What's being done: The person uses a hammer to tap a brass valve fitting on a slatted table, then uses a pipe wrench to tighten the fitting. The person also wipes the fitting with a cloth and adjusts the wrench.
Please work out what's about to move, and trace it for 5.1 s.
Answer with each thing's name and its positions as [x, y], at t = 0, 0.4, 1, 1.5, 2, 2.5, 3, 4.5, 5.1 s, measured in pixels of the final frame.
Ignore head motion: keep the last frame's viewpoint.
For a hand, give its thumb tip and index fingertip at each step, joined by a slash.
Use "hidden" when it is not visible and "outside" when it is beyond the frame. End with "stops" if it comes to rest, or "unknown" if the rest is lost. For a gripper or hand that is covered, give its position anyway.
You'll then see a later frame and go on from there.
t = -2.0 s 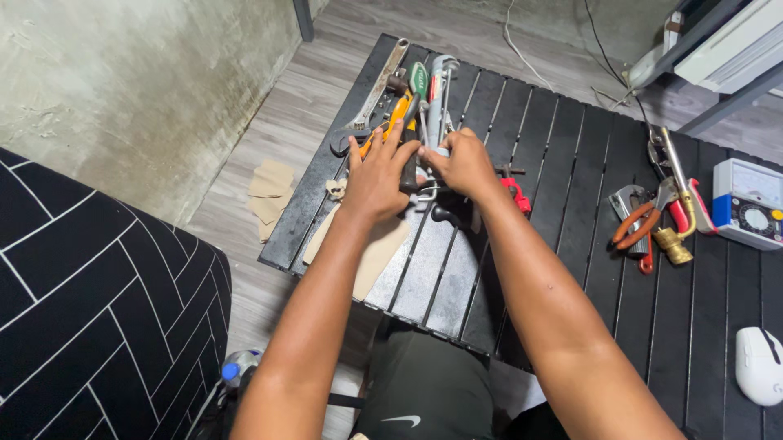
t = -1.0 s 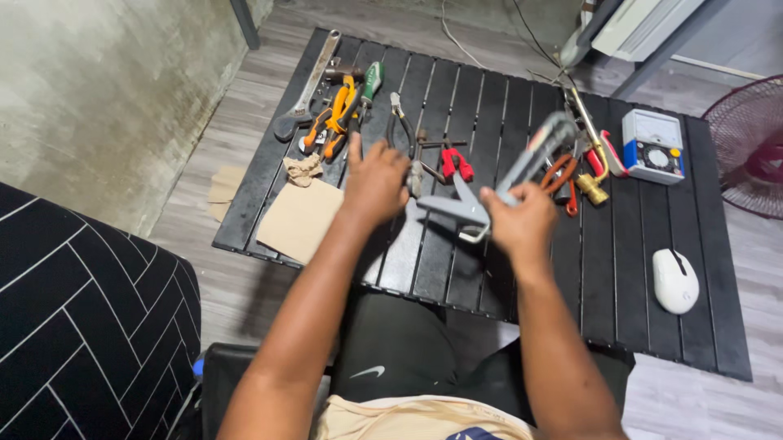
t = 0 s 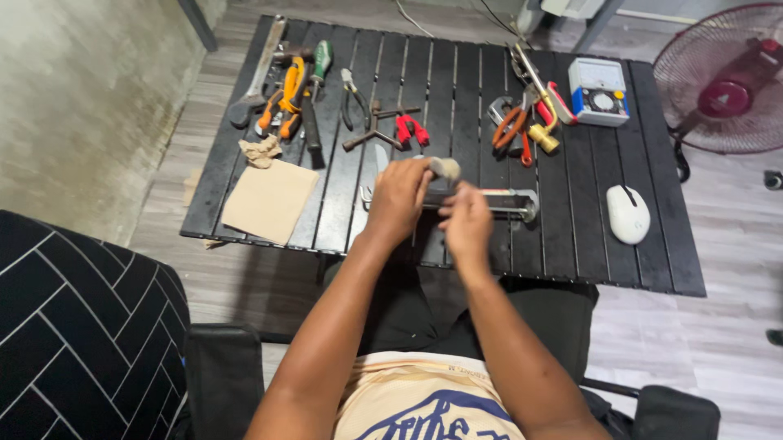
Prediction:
black-handled round brush: [438, 169] [494, 187] [472, 172] [401, 167] [404, 166] [402, 164] [424, 166] [429, 162] [409, 175]
left hand: [430, 176]/[431, 163] [446, 199]/[438, 170] [410, 182]/[382, 155] [418, 210]/[378, 163] [425, 209]/[376, 156] [424, 211]/[377, 157] [423, 209]/[390, 165] [422, 210]/[396, 175] [424, 211]/[388, 164]
right hand: [455, 191]/[446, 186] [514, 180]/[508, 170] [467, 190]/[482, 160] [403, 175]/[406, 161] [403, 174]/[403, 158] [404, 173]/[405, 158] [424, 172]/[426, 158] [427, 170]/[434, 157] [409, 183]/[409, 169]

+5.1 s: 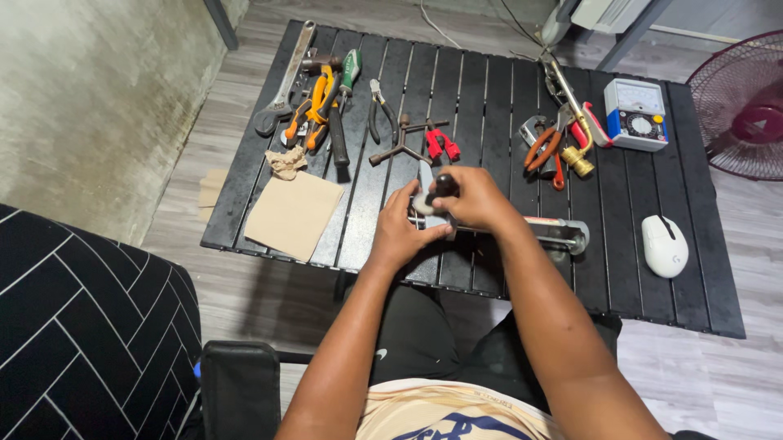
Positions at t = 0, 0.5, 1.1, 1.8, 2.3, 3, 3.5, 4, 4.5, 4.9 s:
black-handled round brush: [436, 193] [430, 173] [428, 181] [439, 187] [458, 187] [467, 166] [455, 174] [454, 178] [462, 174] [461, 174]
left hand: [450, 231]/[415, 181] [449, 232]/[403, 176] [454, 232]/[401, 170] [454, 233]/[404, 171] [450, 233]/[406, 173] stops
right hand: [435, 201]/[436, 187] [428, 189]/[430, 174] [431, 185]/[431, 170] [442, 193]/[440, 180] [457, 194]/[456, 181] [458, 177]/[469, 166] [455, 179]/[467, 169] [448, 190]/[455, 177] [456, 186]/[466, 174] [458, 184]/[465, 173]

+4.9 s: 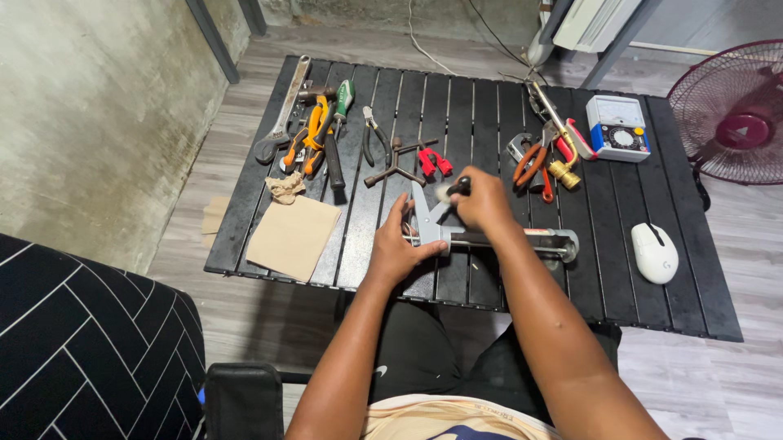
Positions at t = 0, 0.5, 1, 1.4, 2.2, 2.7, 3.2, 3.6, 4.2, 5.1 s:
black-handled round brush: [454, 189] [436, 206] [427, 204] [430, 202] [441, 190] [438, 201] [430, 203] [443, 193] [445, 189] [431, 201]
right hand: [451, 199]/[458, 188] [437, 215]/[435, 202] [433, 212]/[430, 197] [433, 210]/[434, 195] [434, 204]/[441, 190] [444, 208]/[440, 195] [436, 208]/[441, 192] [445, 198]/[454, 185] [442, 199]/[453, 189] [430, 209]/[434, 195]

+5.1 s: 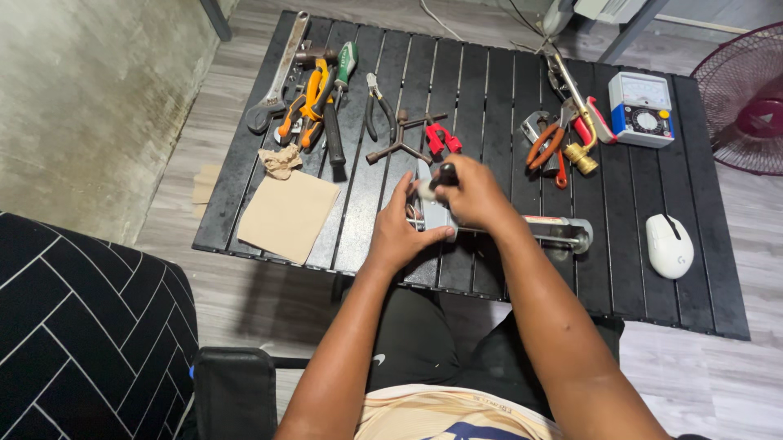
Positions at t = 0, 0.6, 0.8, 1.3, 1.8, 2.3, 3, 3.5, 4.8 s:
black-handled round brush: [437, 181] [430, 180] [431, 184] [458, 176] [457, 190] [469, 173] [439, 207] [438, 205] [429, 205]
left hand: [450, 234]/[405, 172] [451, 234]/[385, 166] [452, 234]/[390, 165] [452, 234]/[403, 169] stops
right hand: [436, 189]/[440, 175] [431, 189]/[433, 174] [437, 197]/[436, 180] [454, 190]/[450, 175] [462, 193]/[462, 179] [463, 185]/[467, 173] [445, 213]/[437, 202] [444, 214]/[436, 203] [434, 210]/[426, 197]

